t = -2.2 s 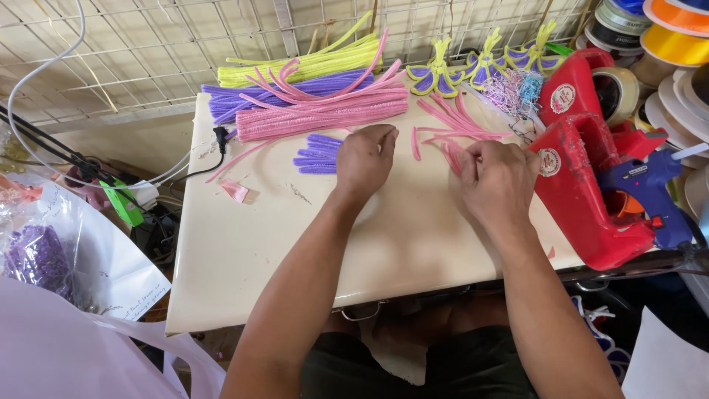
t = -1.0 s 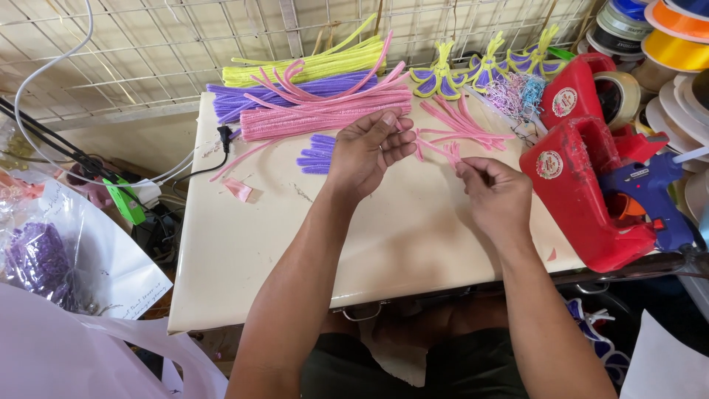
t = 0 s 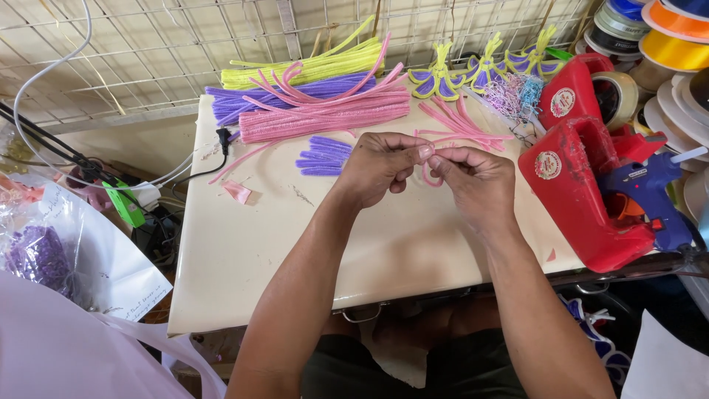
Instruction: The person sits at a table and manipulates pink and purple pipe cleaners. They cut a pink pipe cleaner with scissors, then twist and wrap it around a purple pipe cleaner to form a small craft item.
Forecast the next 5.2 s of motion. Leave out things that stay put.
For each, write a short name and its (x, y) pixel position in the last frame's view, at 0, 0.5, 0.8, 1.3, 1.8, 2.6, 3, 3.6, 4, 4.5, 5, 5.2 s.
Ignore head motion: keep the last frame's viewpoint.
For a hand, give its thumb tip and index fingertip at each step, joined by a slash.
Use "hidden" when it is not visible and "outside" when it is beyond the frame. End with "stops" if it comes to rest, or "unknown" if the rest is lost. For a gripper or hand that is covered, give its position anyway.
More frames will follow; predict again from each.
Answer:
pink pipe cleaner: (432, 180) (426, 159) (420, 152) (421, 151) (421, 153) (429, 148) (416, 147) hidden hidden hidden hidden hidden
pink pipe cleaner: hidden hidden hidden hidden hidden hidden (456, 171) (434, 155) (428, 162) (433, 160) (429, 148) (438, 145)
left hand: (425, 153)/(428, 147) (411, 142)/(412, 140) (405, 138)/(406, 138) (399, 138)/(400, 137) (398, 140)/(398, 138) (405, 135)/(407, 136) (401, 157)/(400, 160) (416, 135)/(424, 136) (415, 135)/(421, 133) (411, 133)/(416, 128) (383, 114)/(386, 107) (388, 117)/(390, 110)
right hand: (431, 158)/(432, 153) (425, 165)/(434, 146) (429, 163)/(432, 151) (438, 161)/(440, 154) (433, 165)/(437, 154) (446, 160)/(448, 159) (465, 184)/(469, 185) (444, 169)/(448, 174) (442, 176)/(442, 178) (444, 168)/(442, 171) (461, 172)/(457, 172) (477, 159)/(475, 158)

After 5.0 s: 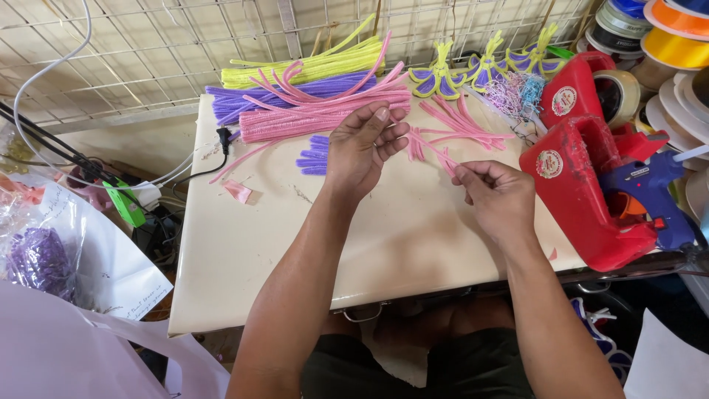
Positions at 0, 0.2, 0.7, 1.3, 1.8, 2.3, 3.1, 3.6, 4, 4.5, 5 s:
pink pipe cleaner: (430, 146) (439, 143) (439, 176) (446, 162) (431, 153) (432, 151) (410, 144) (410, 144) hidden hidden hidden
pink pipe cleaner: hidden hidden hidden hidden hidden hidden (455, 175) (460, 163) (443, 166) (440, 143) (470, 162)
left hand: (384, 112)/(387, 105) (388, 115)/(391, 109) (426, 149)/(431, 142) (422, 144)/(426, 140) (418, 139)/(421, 136) (413, 136)/(415, 134) (394, 151)/(398, 152) (409, 144)/(412, 137) (428, 150)/(434, 144) (395, 120)/(395, 121) (420, 145)/(421, 149)
right hand: (462, 171)/(458, 170) (478, 157)/(475, 156) (452, 152)/(452, 150) (421, 170)/(442, 139) (438, 165)/(442, 151) (447, 162)/(448, 156) (464, 188)/(468, 188) (467, 176)/(470, 176) (452, 177)/(453, 176) (477, 166)/(474, 163) (519, 136)/(513, 140)

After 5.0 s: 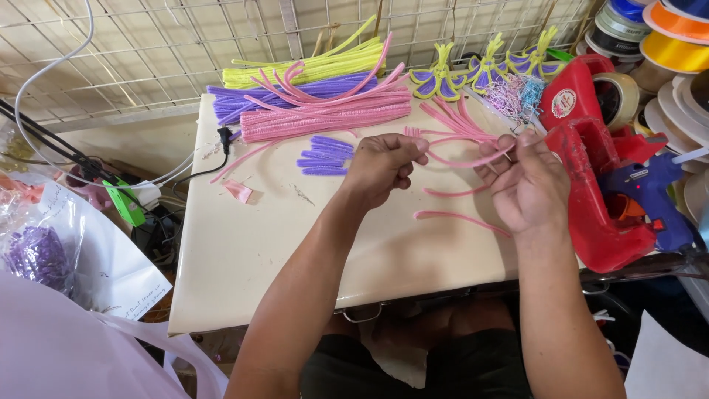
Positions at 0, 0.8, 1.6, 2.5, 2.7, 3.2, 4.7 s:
pink pipe cleaner: (471, 163) (452, 164) (432, 155) (402, 141) (402, 141) hidden hidden
pink pipe cleaner: (463, 217) (463, 217) (463, 217) (455, 213) (458, 187) (445, 166) (440, 167)
left hand: (421, 146)/(422, 149) (429, 151)/(429, 149) (410, 140)/(413, 141) (385, 145)/(386, 148) (394, 159)/(393, 154) (434, 151)/(437, 141) (429, 153)/(432, 146)
right hand: (520, 137)/(513, 141) (434, 172)/(449, 144) (445, 169)/(447, 156) (462, 214)/(460, 213) (466, 196)/(467, 193) (458, 180)/(452, 186) (457, 165)/(457, 161)

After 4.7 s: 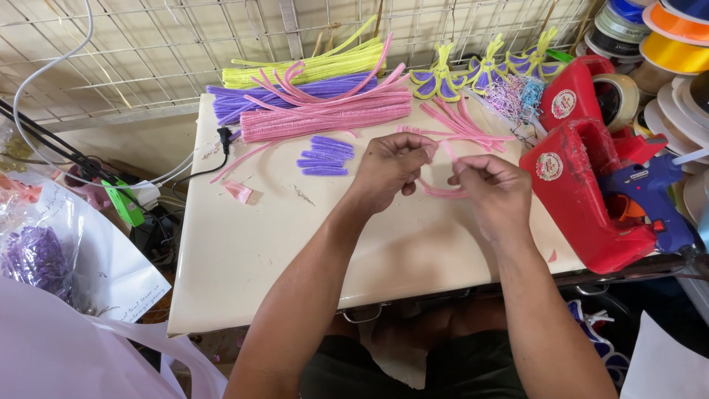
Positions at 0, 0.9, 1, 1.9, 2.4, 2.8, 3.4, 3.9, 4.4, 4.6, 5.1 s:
pink pipe cleaner: (441, 168) (442, 168) (443, 169) (433, 160) (433, 156) (411, 139) (401, 140) hidden hidden hidden hidden
pink pipe cleaner: (445, 195) (445, 195) (445, 195) (445, 195) (445, 195) (445, 195) (458, 167) (439, 162) (457, 167) (445, 187) (438, 183)
left hand: (429, 153)/(433, 147) (434, 156)/(436, 150) (435, 157)/(437, 151) (419, 143)/(419, 141) (414, 141)/(416, 141) (399, 132)/(400, 129) (400, 153)/(403, 143) (411, 134)/(415, 127) (417, 139)/(420, 139) (425, 151)/(429, 149) (430, 154)/(435, 144)
right hand: (458, 166)/(458, 162) (453, 164)/(453, 165) (452, 166)/(453, 167) (435, 169)/(444, 152) (446, 172)/(450, 160) (453, 188)/(448, 171) (463, 176)/(459, 177) (455, 179)/(448, 177) (490, 151)/(492, 151) (460, 157)/(460, 155) (440, 162)/(440, 160)

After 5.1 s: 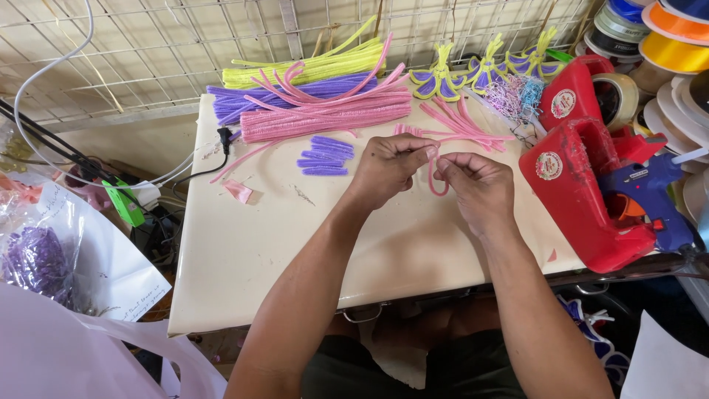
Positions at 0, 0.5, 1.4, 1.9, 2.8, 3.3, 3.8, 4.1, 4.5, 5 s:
pink pipe cleaner: (438, 183) (426, 153) (388, 134) (388, 137) (388, 137) (388, 137) hidden hidden hidden hidden
pronged pink pipe cleaner piece: (465, 129) (465, 129) (465, 129) (465, 129) (462, 130) (484, 118) (358, 120) (349, 114) (354, 123) (306, 103)
left hand: (429, 153)/(434, 144) (414, 138)/(417, 132) (338, 108)/(343, 98) (337, 109)/(342, 100) (337, 105)/(345, 98) (353, 131)/(358, 131) (369, 149)/(373, 147) (360, 135)/(366, 131) (356, 136)/(359, 131) (309, 108)/(313, 109)
right hand: (440, 161)/(439, 160) (432, 166)/(439, 152) (402, 154)/(405, 160) (419, 143)/(420, 142) (485, 148)/(482, 146) (486, 121)/(483, 117) (373, 121)/(374, 109) (371, 146)/(371, 140) (371, 135)/(370, 134) (344, 178)/(341, 170)

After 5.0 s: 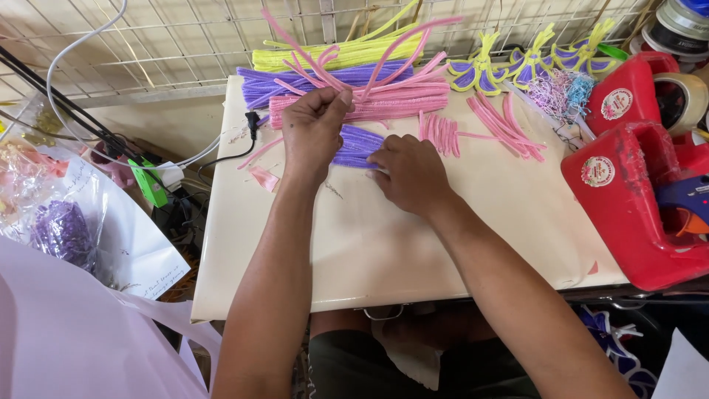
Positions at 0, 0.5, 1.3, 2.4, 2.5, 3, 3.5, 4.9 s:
pronged pink pipe cleaner piece: (350, 91) (363, 104) (393, 108) (404, 110) (403, 112) (409, 124) (397, 121) (401, 127)
short folded purple pipe cleaner: (354, 163) (368, 162) (396, 135) (426, 129) (418, 137) (414, 144) (407, 145) (403, 181)
left hand: (347, 96)/(351, 97) (366, 108)/(367, 105) (391, 115)/(395, 119) (402, 123)/(406, 123) (401, 120)/(406, 122) (410, 136)/(411, 130) (403, 131)/(408, 130) (405, 150)/(399, 163)
right hand: (376, 171)/(373, 163) (378, 170)/(373, 162) (389, 147)/(390, 138) (429, 120)/(422, 126) (418, 127)/(414, 134) (412, 149)/(417, 157) (410, 154)/(408, 163) (412, 136)/(408, 142)

